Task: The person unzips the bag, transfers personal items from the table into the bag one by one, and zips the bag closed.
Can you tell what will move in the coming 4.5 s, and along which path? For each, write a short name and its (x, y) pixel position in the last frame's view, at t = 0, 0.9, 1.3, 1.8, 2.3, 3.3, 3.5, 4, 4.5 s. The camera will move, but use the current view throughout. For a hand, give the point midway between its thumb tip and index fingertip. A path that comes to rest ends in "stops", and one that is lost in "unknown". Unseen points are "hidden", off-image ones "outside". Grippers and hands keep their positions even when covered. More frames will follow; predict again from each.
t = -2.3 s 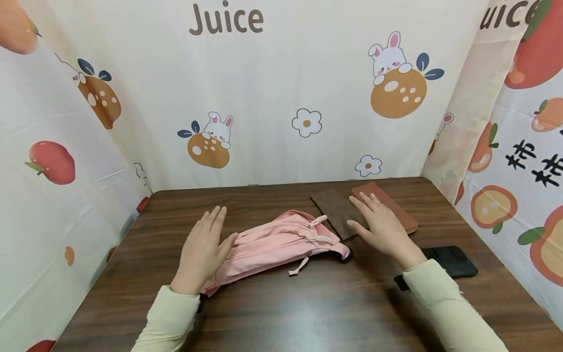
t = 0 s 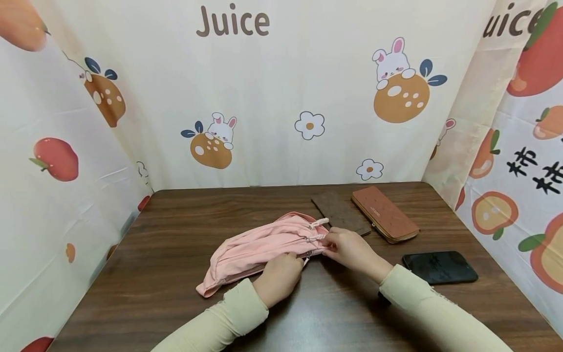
left hand: (297, 271) (297, 266) (298, 257) (295, 254) (290, 256) (271, 259) (267, 259) (258, 261) (247, 261)

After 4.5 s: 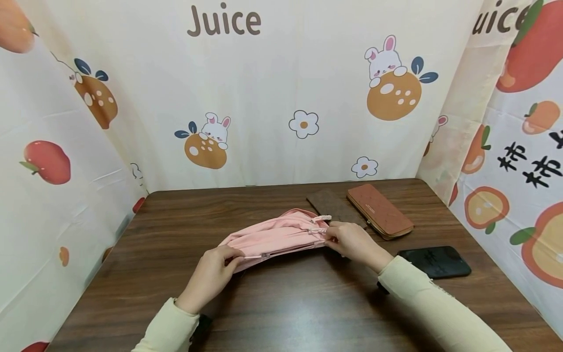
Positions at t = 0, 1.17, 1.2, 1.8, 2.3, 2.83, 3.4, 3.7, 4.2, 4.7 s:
left hand: (243, 261) (214, 268) (213, 269) (201, 282) (210, 281) (228, 258) (260, 257) (262, 259) (259, 261) (256, 258)

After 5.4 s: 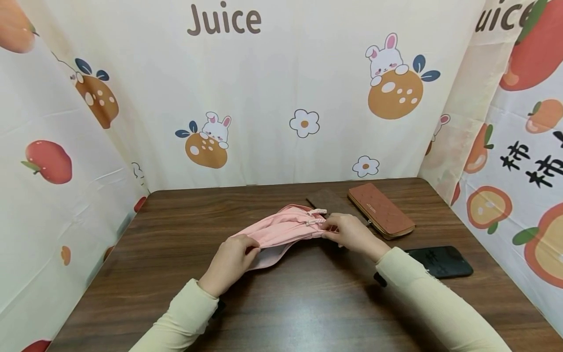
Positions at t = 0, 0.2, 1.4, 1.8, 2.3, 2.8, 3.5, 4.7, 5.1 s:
right hand: (322, 234) (327, 230) (394, 198) (396, 204) (393, 207) (392, 210) (397, 209) unknown

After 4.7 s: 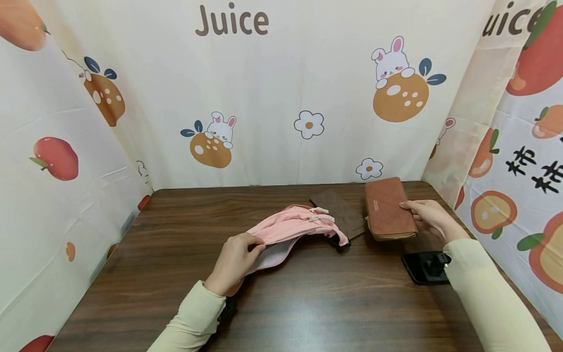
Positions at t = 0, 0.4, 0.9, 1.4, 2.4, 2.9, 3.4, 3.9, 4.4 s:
reddish-brown quilted zip wallet: hidden (381, 211) (365, 228) (346, 250) (312, 284) (311, 291) (310, 286) (302, 274) (299, 263)

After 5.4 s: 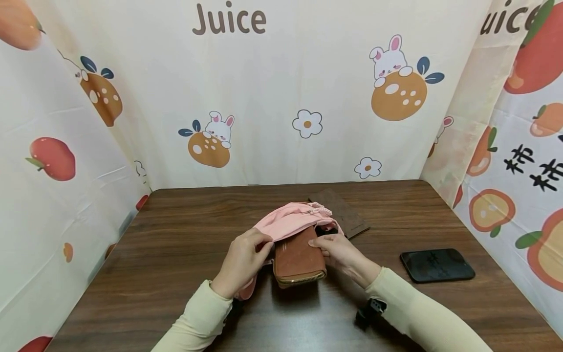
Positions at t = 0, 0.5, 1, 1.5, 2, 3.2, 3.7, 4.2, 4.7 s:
reddish-brown quilted zip wallet: (297, 248) (294, 248) (293, 246) (292, 248) (291, 246) (288, 242) (288, 240) (286, 242) (282, 243)
right hand: (309, 245) (305, 245) (305, 239) (305, 247) (303, 242) (299, 238) (298, 237) (291, 236) (286, 241)

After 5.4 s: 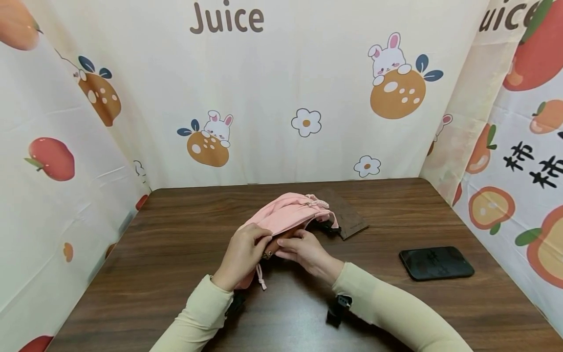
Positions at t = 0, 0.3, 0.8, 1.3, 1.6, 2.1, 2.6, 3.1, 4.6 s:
pink zippered waist bag: (277, 218) (277, 218) (276, 217) (276, 218) (276, 219) (276, 221) (277, 221) (276, 220) (272, 228)
left hand: (272, 238) (271, 239) (275, 239) (273, 241) (273, 243) (276, 246) (278, 244) (279, 244) (254, 264)

